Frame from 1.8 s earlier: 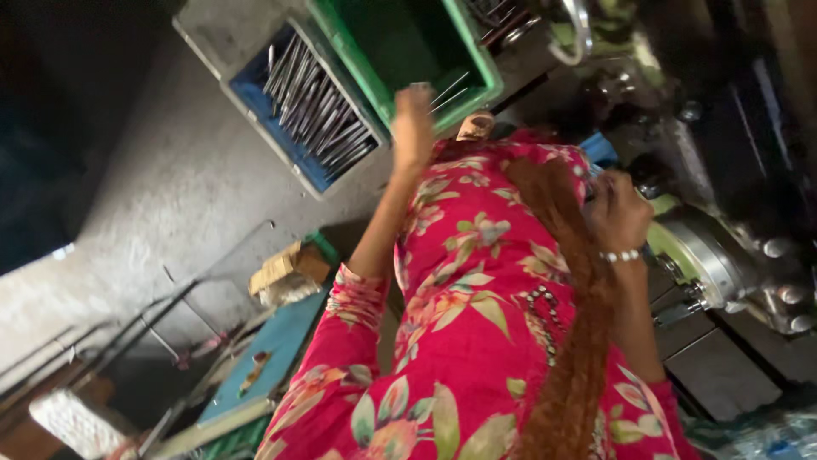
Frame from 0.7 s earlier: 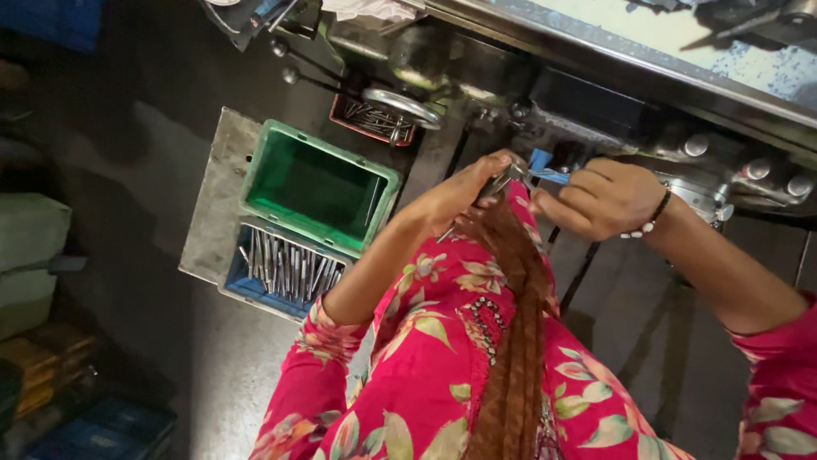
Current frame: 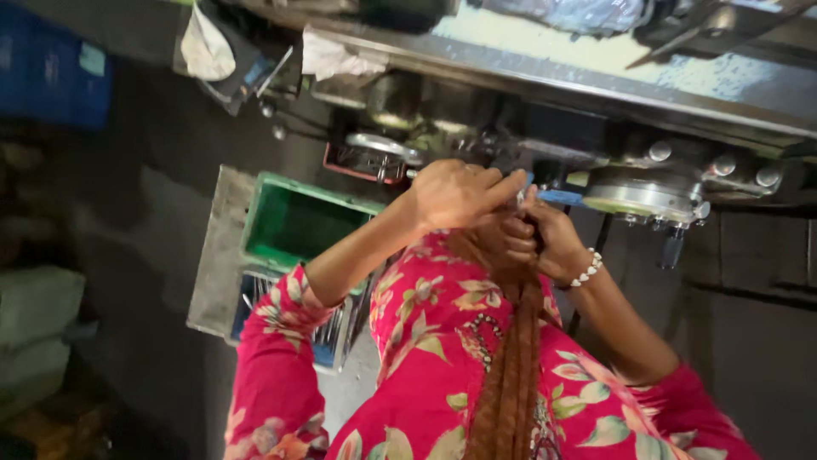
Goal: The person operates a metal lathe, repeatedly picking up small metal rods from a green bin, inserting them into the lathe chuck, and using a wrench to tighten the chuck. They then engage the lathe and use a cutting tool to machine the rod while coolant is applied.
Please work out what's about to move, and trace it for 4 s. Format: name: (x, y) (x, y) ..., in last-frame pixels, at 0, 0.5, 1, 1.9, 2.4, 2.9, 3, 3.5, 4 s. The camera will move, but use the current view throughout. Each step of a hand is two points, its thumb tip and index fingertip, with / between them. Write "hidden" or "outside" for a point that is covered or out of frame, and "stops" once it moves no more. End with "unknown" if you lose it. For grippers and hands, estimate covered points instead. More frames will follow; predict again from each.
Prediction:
steel rod: (466, 188) (478, 174) (518, 103) outside outside outside outside outside outside
round steel clamp collar: (522, 198) (496, 123) (526, 79) outside outside outside outside outside outside
small steel wrench: (543, 181) (537, 144) (599, 115) hidden hidden hidden hidden hidden hidden
left hand: (511, 221)/(522, 175) (519, 126)/(510, 140) (577, 116)/(543, 133) outside outside outside outside outside outside
right hand: (525, 192)/(530, 218) (533, 154)/(554, 142) (567, 135)/(634, 123) (734, 13)/(768, 12) outside outside outside outside (735, 2)/(759, 9)

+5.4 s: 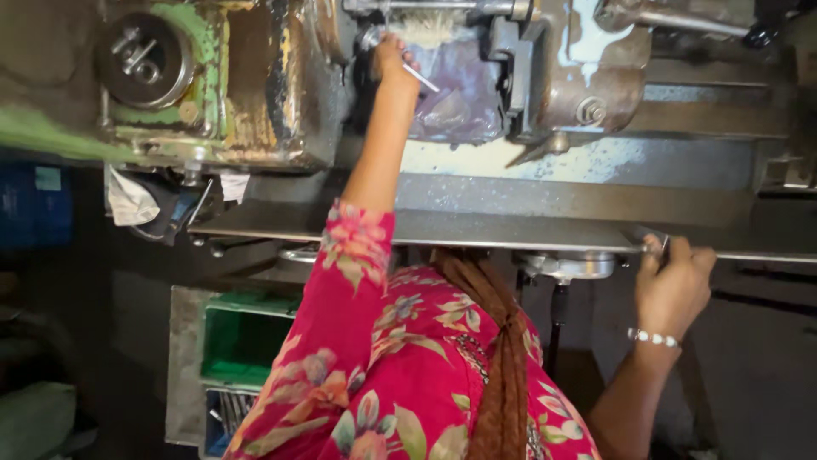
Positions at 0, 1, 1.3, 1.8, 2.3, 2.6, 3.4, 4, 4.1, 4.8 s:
steel rod: (406, 66) (500, 200) (456, 203) (510, 217) (432, 195) (347, 217) (407, 243) (416, 237) (416, 238) (415, 218)
round steel clamp collar: (371, 37) (487, 145) (460, 148) (526, 190) (444, 186) (346, 211) (408, 239) (437, 238) (435, 239) (410, 212)
flat metal snap gauge: (655, 245) (507, 240) (579, 240) (500, 257) hidden hidden hidden hidden hidden hidden
left hand: (388, 27)/(391, 29) (502, 191)/(514, 163) (481, 176)/(498, 178) (518, 204)/(539, 188) (434, 205)/(450, 196) (372, 217)/(350, 226) (425, 225)/(420, 239) (460, 224)/(442, 233) (458, 222)/(440, 233) (432, 203)/(432, 199)
right hand: (648, 243)/(666, 253) (517, 219)/(524, 222) (591, 220)/(591, 209) (529, 219)/(535, 188) (694, 198)/(690, 192) (726, 217)/(727, 217) (575, 223)/(579, 223) (475, 216)/(467, 224) (475, 216)/(469, 225) (461, 205)/(461, 205)

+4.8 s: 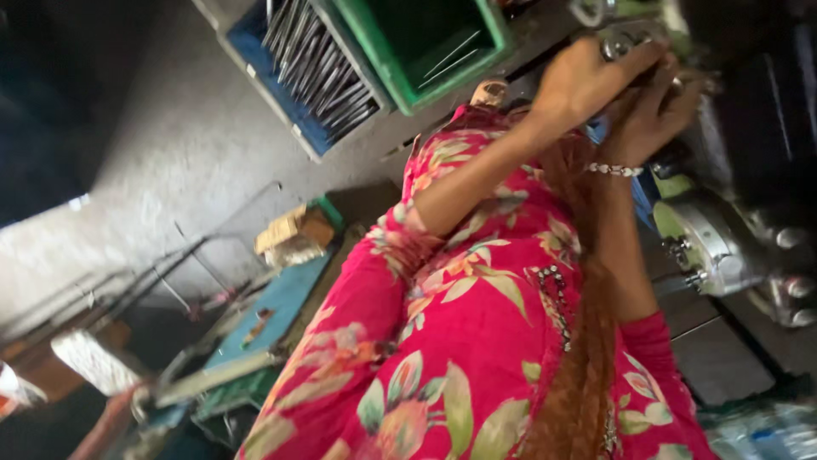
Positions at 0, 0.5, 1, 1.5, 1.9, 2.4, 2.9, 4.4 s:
steel rod: (600, 57) (433, 29) (452, 22) (438, 58) stops
steel rod: hidden hidden hidden hidden (351, 59) (624, 128) (655, 161) (472, 168)
round steel clamp collar: (618, 47) hidden hidden hidden (580, 162) (663, 118) (684, 146) (498, 125)
small steel wrench: hidden hidden hidden hidden hidden (685, 167) (697, 202) hidden
left hand: (655, 58)/(644, 46) (440, 43)/(444, 16) (441, 29)/(445, 21) (319, 81)/(312, 55) (357, 57)/(354, 48) (649, 122)/(660, 100) (663, 149)/(694, 156) (518, 132)/(518, 123)
right hand: (649, 81)/(640, 78) (672, 174)/(680, 179) (630, 187)/(638, 191) (622, 174)/(628, 174) (596, 161)/(604, 162) (681, 155)/(698, 157) (683, 199)/(706, 200) (553, 179)/(559, 163)

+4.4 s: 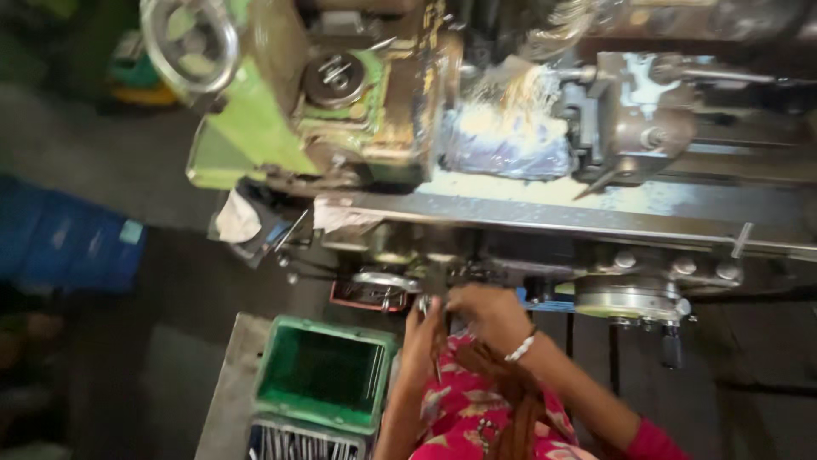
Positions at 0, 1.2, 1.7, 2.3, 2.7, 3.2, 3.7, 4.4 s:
steel rod: hidden hidden (462, 52) (414, 47) (426, 66) (415, 45) (415, 38) (404, 46)
steel rod: (431, 339) (442, 259) (466, 177) (417, 60) (423, 87) (406, 67) (405, 61) (409, 22)
round steel clamp collar: hidden hidden (423, 29) (423, 29) outside outside outside outside
round steel clamp collar: (425, 304) (438, 240) (473, 130) (376, 57) (380, 76) (363, 65) (362, 56) (372, 11)
small steel wrench: hidden (491, 248) (597, 142) hidden hidden hidden hidden hidden
steel lever with black knob: (728, 75) (728, 75) (728, 75) (615, 75) (635, 60) stops
left hand: (437, 300)/(437, 295) (470, 246)/(456, 254) (489, 135)/(477, 145) (407, 25)/(404, 26) (406, 52)/(402, 49) (390, 38)/(386, 35) (390, 26)/(386, 25) (380, 13)/(379, 16)
right hand: (468, 307)/(460, 297) (488, 255)/(519, 245) (592, 144)/(586, 158) (632, 112)/(657, 105) (665, 85)/(686, 87) (668, 88)/(678, 88) stops

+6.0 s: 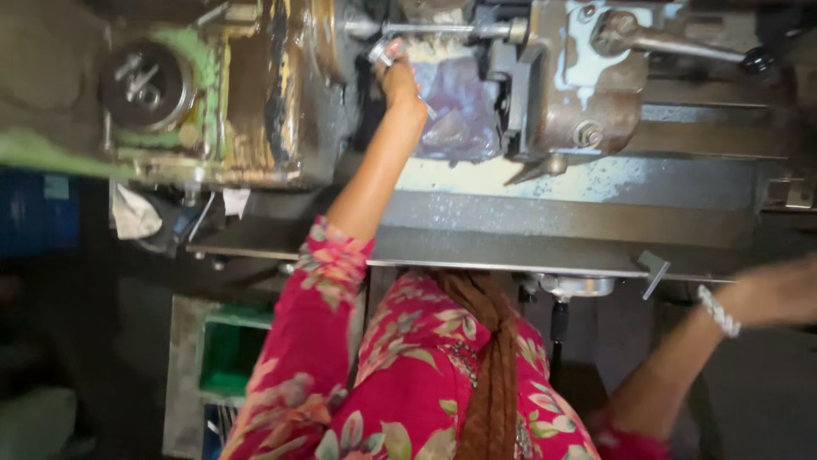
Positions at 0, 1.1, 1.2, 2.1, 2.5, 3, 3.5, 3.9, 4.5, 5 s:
steel rod: (406, 83) (384, 314) (385, 318) (401, 312) (362, 289) (371, 282) (367, 308) stops
steel rod: hidden hidden hidden hidden hidden hidden hidden (318, 341) (443, 301) (433, 308)
round steel clamp collar: (380, 52) (387, 310) (389, 314) (397, 282) hidden hidden hidden hidden (439, 298) (431, 306)
small steel wrench: hidden (428, 301) (429, 302) (420, 278) hidden hidden hidden hidden (458, 307) (478, 310)
left hand: (403, 51)/(400, 45) (412, 295)/(401, 307) (412, 297)/(397, 309) (404, 266)/(420, 280) (371, 292)/(366, 281) (373, 296)/(367, 285) (317, 356)/(308, 343) (325, 336)/(321, 331) (443, 294)/(459, 293) (439, 311)/(442, 291)

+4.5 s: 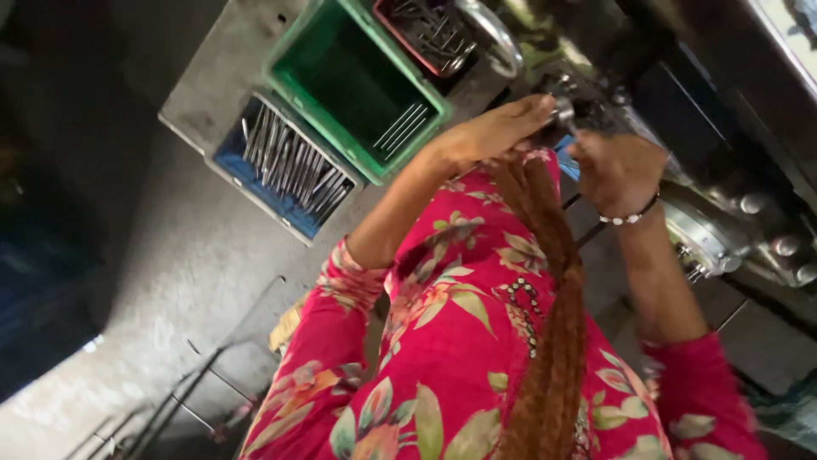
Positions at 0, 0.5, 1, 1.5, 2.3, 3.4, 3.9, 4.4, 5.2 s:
steel rod: (536, 121) (579, 120) (514, 178) (401, 224) (414, 222) outside outside outside outside
round steel clamp collar: (563, 111) (595, 111) (554, 234) (413, 181) (436, 180) outside outside outside outside
small steel wrench: (576, 134) (620, 144) hidden hidden (476, 199) outside hidden hidden hidden
left hand: (551, 111)/(554, 118) (597, 127)/(600, 98) (548, 229)/(576, 224) (427, 179)/(420, 181) (455, 186)/(444, 205) outside outside outside outside
right hand: (572, 144)/(583, 140) (626, 152)/(622, 146) (520, 215)/(508, 231) (460, 205)/(462, 193) (476, 211)/(483, 201) outside outside outside outside

